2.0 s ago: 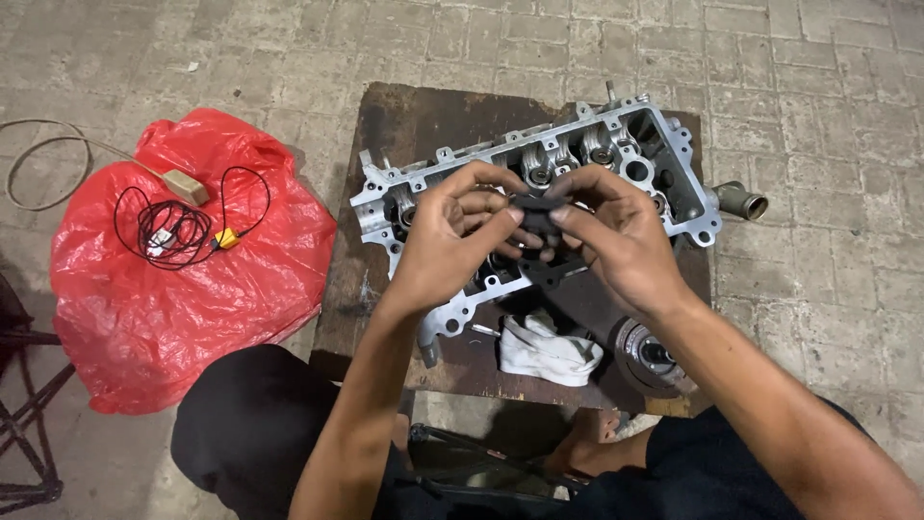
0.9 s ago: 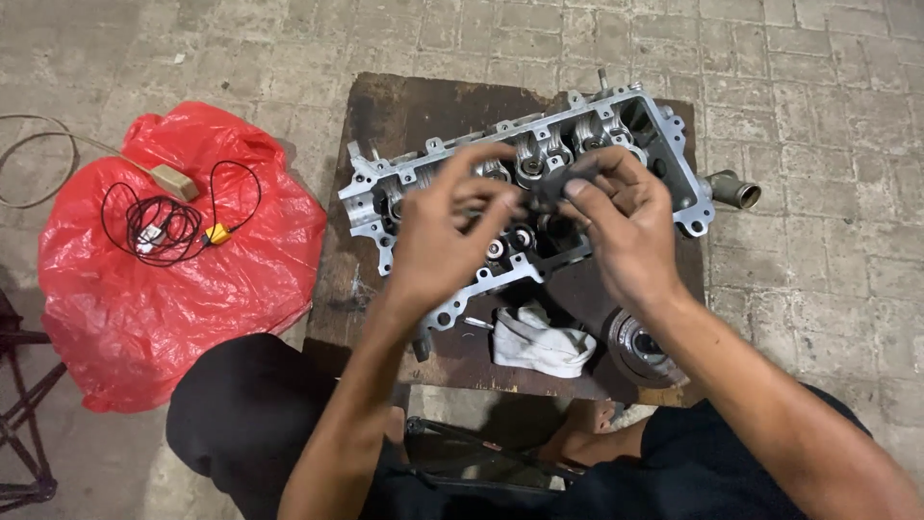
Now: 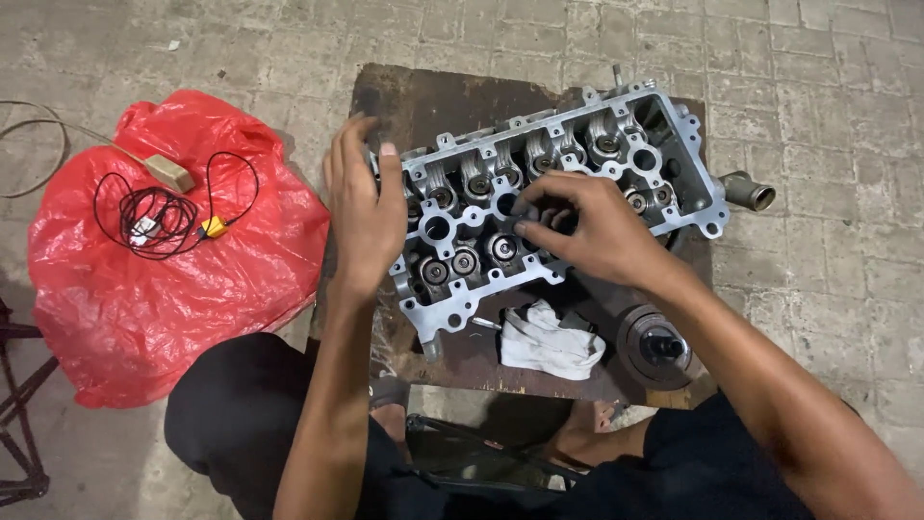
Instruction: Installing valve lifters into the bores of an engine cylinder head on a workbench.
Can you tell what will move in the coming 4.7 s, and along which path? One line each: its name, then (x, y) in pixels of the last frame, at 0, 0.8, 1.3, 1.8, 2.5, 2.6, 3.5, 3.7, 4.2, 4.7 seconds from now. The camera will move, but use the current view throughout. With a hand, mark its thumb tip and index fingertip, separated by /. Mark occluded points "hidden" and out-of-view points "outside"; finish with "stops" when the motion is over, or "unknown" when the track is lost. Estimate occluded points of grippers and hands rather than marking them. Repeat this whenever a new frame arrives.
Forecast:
small dark folded abrasive pad: (521, 221) (519, 222) (511, 212) (516, 210) (540, 188) (523, 204) (530, 221) (527, 215) (525, 205) (530, 218)
left hand: (384, 150)/(375, 123) (391, 153)/(384, 128) (395, 154)/(387, 132) (402, 154)/(391, 134) (403, 157)/(393, 137) stops
right hand: (529, 230)/(517, 209) (527, 241)/(525, 226) (515, 222)/(520, 211) (518, 217)/(519, 206) (549, 192)/(543, 179) (535, 212)/(529, 192) (531, 236)/(536, 225) (528, 226)/(529, 215) (528, 219)/(527, 203) (534, 233)/(527, 212)

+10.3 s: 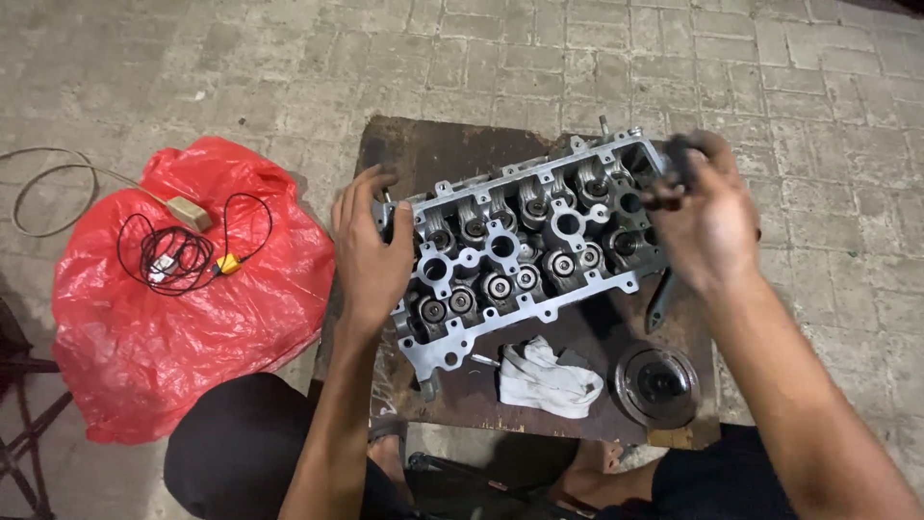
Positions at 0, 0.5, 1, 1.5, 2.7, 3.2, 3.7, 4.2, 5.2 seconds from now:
small dark folded abrasive pad: (681, 162) (722, 173) (760, 158) (727, 227) (639, 272) (643, 269) (631, 261) (597, 262) (663, 187)
left hand: (402, 204)/(395, 182) (322, 204)/(348, 191) (333, 201)/(325, 194) (321, 207)/(348, 181) (371, 204)/(379, 185) (373, 207)/(385, 190) (361, 217)/(357, 187) (356, 218)/(357, 196) (414, 199)/(409, 188)
right hand: (686, 158)/(687, 137) (741, 182)/(718, 158) (766, 158)/(764, 145) (731, 228)/(731, 210) (631, 278)/(636, 258) (631, 279)/(631, 260) (622, 260)/(620, 245) (600, 263)/(605, 243) (655, 191)/(663, 180)

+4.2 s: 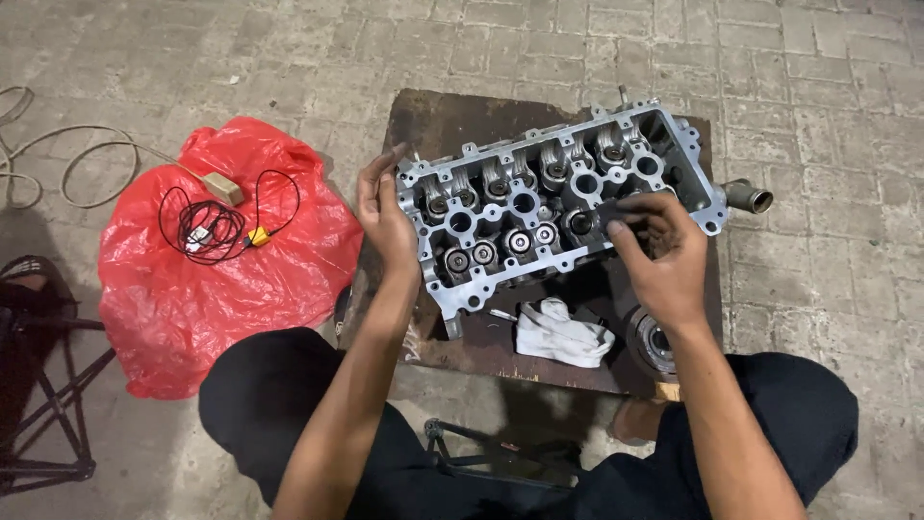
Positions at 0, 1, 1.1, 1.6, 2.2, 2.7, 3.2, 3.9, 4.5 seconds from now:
small dark folded abrasive pad: (614, 218) (679, 150) (741, 124) (828, 128) (731, 138) (722, 156) (728, 160) (717, 214) (751, 178)
left hand: (389, 177)/(391, 156) (443, 160)/(438, 152) (448, 153)/(441, 147) (475, 166)/(455, 167) (436, 210)/(413, 173) (458, 243)/(444, 210) (419, 232)/(417, 172) (406, 170)/(379, 132) (395, 170)/(378, 137)
right hand: (616, 218)/(622, 200) (671, 153)/(679, 143) (730, 126)/(761, 94) (836, 121)/(836, 109) (729, 143)/(727, 124) (732, 152)/(726, 140) (728, 154)/(725, 145) (727, 215)/(719, 203) (753, 170)/(767, 147)

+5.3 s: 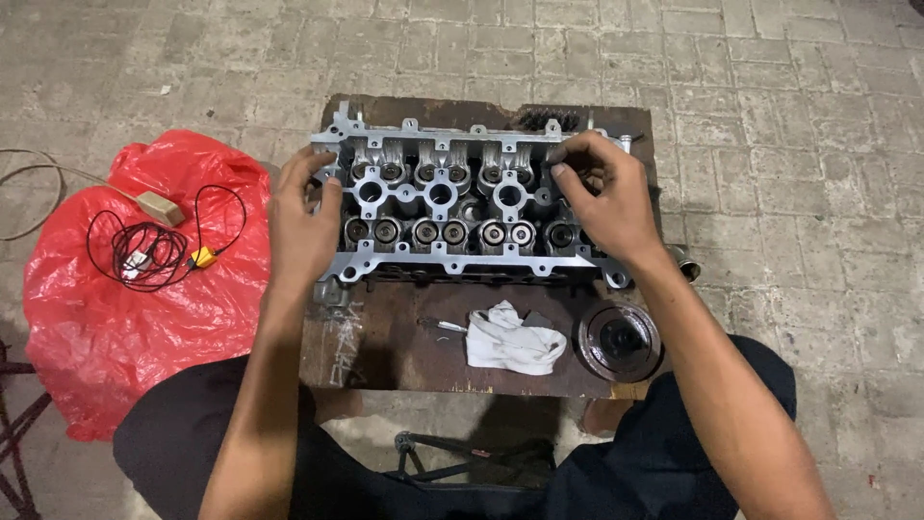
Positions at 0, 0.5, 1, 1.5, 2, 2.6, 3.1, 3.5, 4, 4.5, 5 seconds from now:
small dark folded abrasive pad: (557, 165) (501, 206) (504, 200) (503, 201) (507, 200) (505, 206) (507, 210) (503, 207) (503, 203) (504, 191) (504, 208)
right hand: (560, 165)/(554, 154) (510, 211)/(496, 196) (511, 213)/(506, 199) (511, 212)/(505, 201) (513, 210)/(504, 200) (514, 217)/(507, 207) (514, 220)/(505, 206) (512, 220)/(505, 208) (511, 211)/(503, 203) (514, 202)/(506, 193) (510, 218)/(503, 209)

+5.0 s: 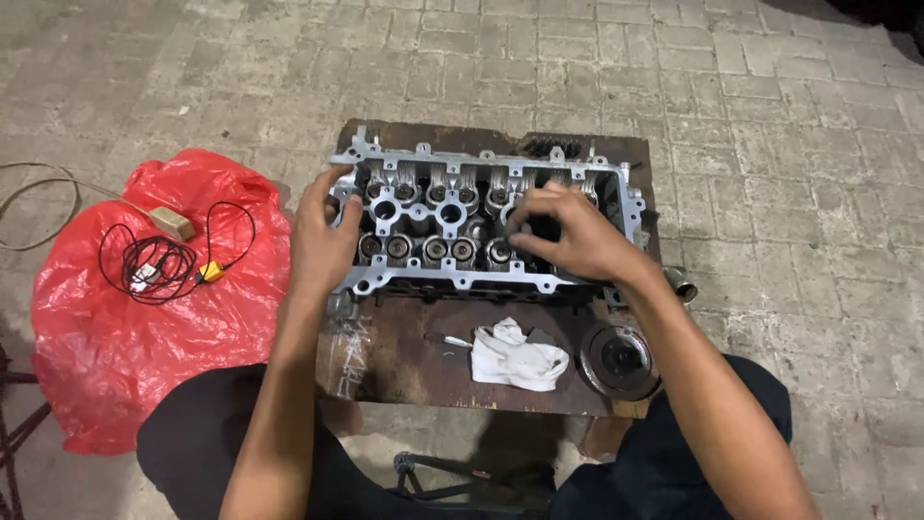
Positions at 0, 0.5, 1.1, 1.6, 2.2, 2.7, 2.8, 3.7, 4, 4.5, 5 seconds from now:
small dark folded abrasive pad: (513, 231) (512, 213) (514, 213) (537, 205) (528, 230) (526, 215) (524, 218) (523, 215) (525, 215) (524, 231) (523, 216)
right hand: (518, 241)/(511, 232) (519, 226)/(513, 218) (522, 226)/(515, 215) (532, 219)/(532, 192) (529, 241)/(531, 231) (527, 225)/(534, 222) (527, 227)/(534, 223) (527, 225)/(531, 221) (529, 224)/(530, 220) (526, 244)/(531, 233) (524, 224)/(530, 217)

